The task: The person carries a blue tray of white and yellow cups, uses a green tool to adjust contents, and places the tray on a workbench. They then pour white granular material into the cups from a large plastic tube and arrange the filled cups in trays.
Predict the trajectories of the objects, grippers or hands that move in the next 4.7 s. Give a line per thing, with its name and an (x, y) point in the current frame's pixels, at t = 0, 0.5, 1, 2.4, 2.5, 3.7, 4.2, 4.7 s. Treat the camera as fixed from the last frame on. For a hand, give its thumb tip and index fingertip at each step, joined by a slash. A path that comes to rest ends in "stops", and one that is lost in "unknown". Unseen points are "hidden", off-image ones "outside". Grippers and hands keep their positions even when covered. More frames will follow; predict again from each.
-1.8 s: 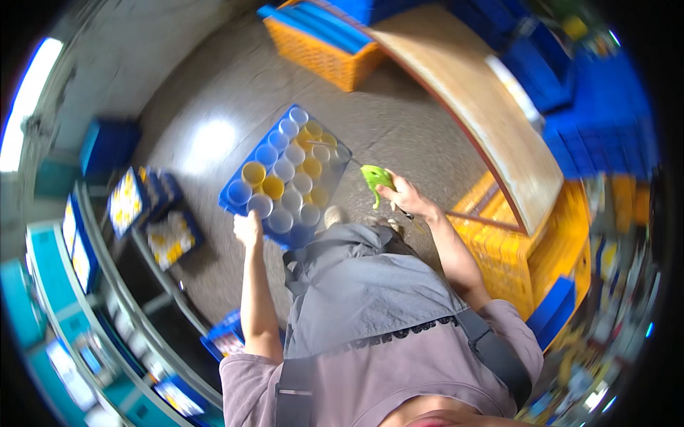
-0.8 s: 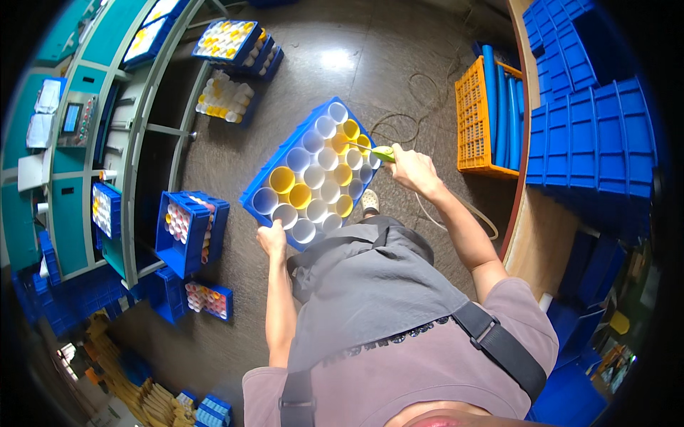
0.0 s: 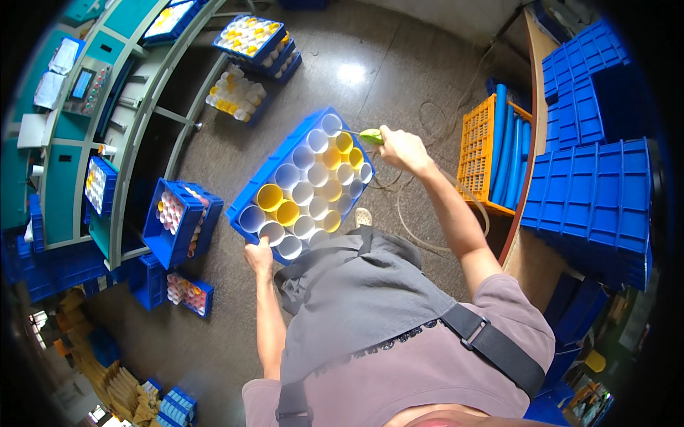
blue tray of empty white and yellow cups: (302, 186) (299, 184) (294, 189) (285, 192) (287, 191) (292, 189) (285, 194) (273, 202)
green air blow gun: (372, 137) (357, 151) (335, 171) (335, 208) (339, 204) (389, 164) (369, 186) (346, 211)
left hand: (265, 233)/(261, 235) (264, 231)/(263, 238) (266, 226)/(265, 233) (262, 228)/(263, 235) (263, 228)/(263, 235) (261, 239)/(263, 247) (258, 243)/(261, 250) (257, 249)/(258, 257)
right hand: (381, 143)/(387, 137) (366, 159)/(373, 151) (343, 180)/(351, 168) (344, 218)/(351, 207) (346, 212)/(354, 202) (392, 169)/(400, 164) (380, 192)/(382, 184) (360, 219)/(361, 210)

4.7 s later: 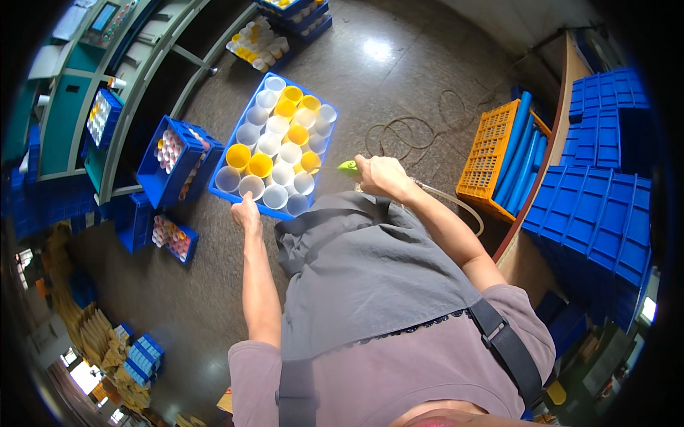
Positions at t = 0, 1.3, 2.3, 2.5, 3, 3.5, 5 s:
blue tray of empty white and yellow cups: (275, 146) (244, 125) (152, 143) (126, 156) (94, 172) (86, 159) hidden
green air blow gun: (349, 167) (249, 126) (189, 47) (178, 41) (158, 43) (137, 55) (194, 98)
left hand: (248, 191)/(247, 201) (212, 153)/(216, 166) (135, 182)/(142, 191) (127, 192)/(135, 195) (97, 192)/(105, 193) (85, 172)/(92, 183) (108, 32)/(105, 36)
right hand: (363, 177)/(366, 169) (255, 136)/(265, 121) (190, 49)/(194, 40) (180, 42)/(185, 34) (156, 46)/(162, 38) (134, 57)/(140, 50) (186, 100)/(196, 105)

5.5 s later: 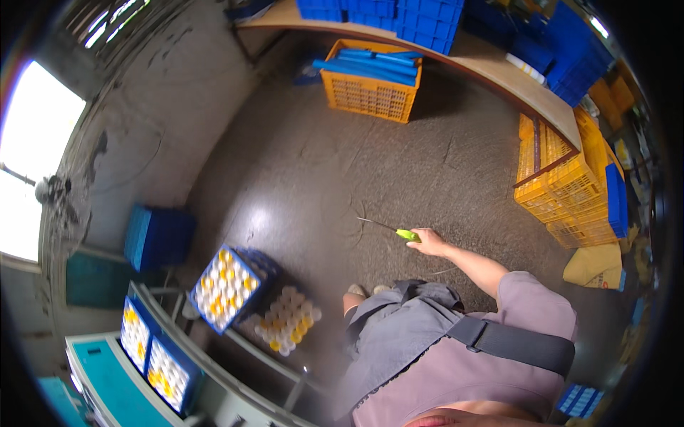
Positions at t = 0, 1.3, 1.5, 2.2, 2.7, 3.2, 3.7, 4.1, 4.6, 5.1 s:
bunch of filled white cups: (177, 384) (177, 384) (177, 384) (177, 384) (177, 384) (171, 368) (173, 365) (148, 344) (219, 275) (229, 272)
left hand: (326, 332)/(321, 331) (275, 197)/(279, 197) (306, 191)/(310, 189) (171, 234)/(176, 229) (154, 274)/(144, 286) (177, 372)/(172, 379) (175, 372)/(168, 378) (156, 344)/(144, 354) (221, 278)/(213, 287) (236, 276)/(222, 287)

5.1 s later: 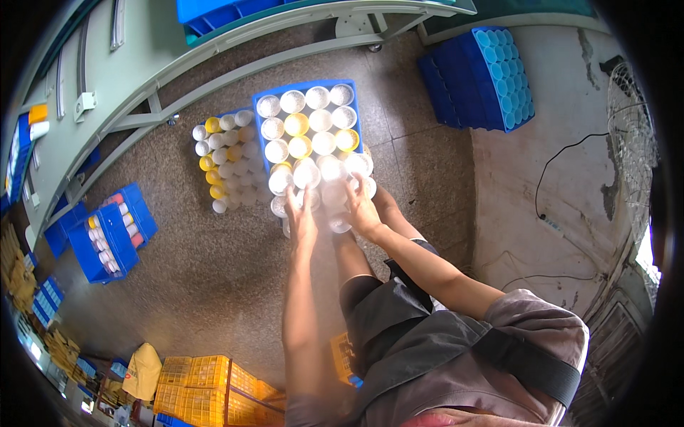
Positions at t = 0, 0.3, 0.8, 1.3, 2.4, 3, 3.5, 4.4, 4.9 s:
bunch of filled white and yellow cups: outside outside outside outside (319, 53) (304, 113) (308, 106) stops
left hand: (303, 220)/(306, 186) (301, 221)/(299, 185) (294, 173)/(280, 144) unknown
right hand: (345, 215)/(341, 181) (346, 213)/(336, 182) (354, 191)/(346, 151) outside (362, 70)/(349, 9) (330, 131)/(327, 100) (365, 112)/(365, 100) (372, 110)/(369, 109) (443, 87)/(442, 86)

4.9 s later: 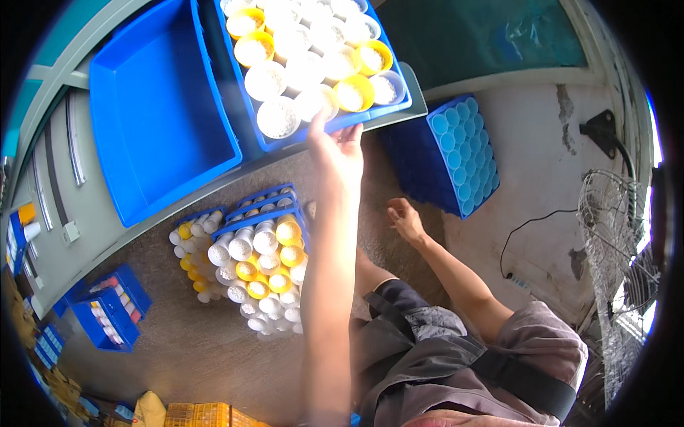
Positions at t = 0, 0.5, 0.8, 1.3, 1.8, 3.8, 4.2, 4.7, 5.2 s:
blue tray of filled white and yellow cups: (311, 56) (342, 124) (349, 165) (337, 171) (325, 170) (319, 170) (319, 169) (311, 170) (305, 168)
left hand: (322, 108)/(332, 111) (362, 231)/(363, 218) (360, 279)/(360, 269) (354, 274)/(358, 266) (358, 269)/(364, 260) (368, 263)/(371, 254) stops
right hand: (389, 208)/(389, 203) (432, 104)/(430, 95) (394, 150)/(387, 140) (393, 187)/(381, 178) (381, 181)/(378, 162) (384, 176)/(377, 155) (389, 173)/(374, 160) (373, 175)/(366, 153) (377, 177)/(366, 151)

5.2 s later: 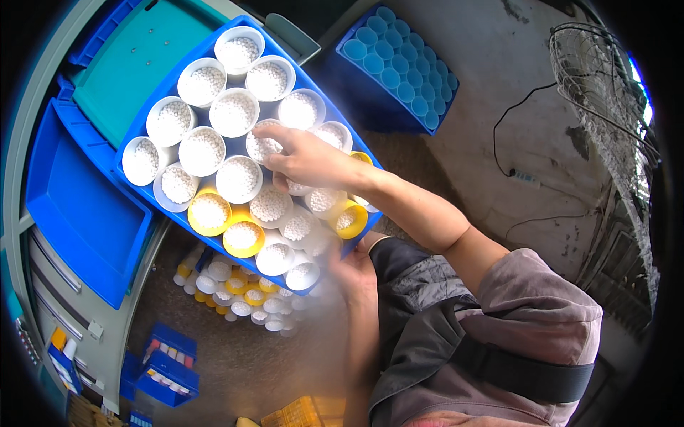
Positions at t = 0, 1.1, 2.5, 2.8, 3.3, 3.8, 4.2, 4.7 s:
blue tray of filled white and yellow cups: (249, 160) (248, 161) (249, 164) (254, 162) (261, 167) (268, 168) (269, 200) (265, 233)
left hand: (332, 239)/(339, 224) (331, 238)/(337, 226) (334, 241)/(336, 226) (330, 243)/(335, 227) (335, 246)/(341, 231) (338, 249)/(342, 232) (320, 286)/(319, 274) (325, 323)/(325, 315)
right hand: (275, 162)/(258, 136) (260, 152)/(251, 146) (286, 138)/(283, 133) (385, 106)/(391, 104) (304, 164)/(289, 157) (310, 102)/(300, 72) (202, 90)/(201, 72) (198, 143)/(202, 132)

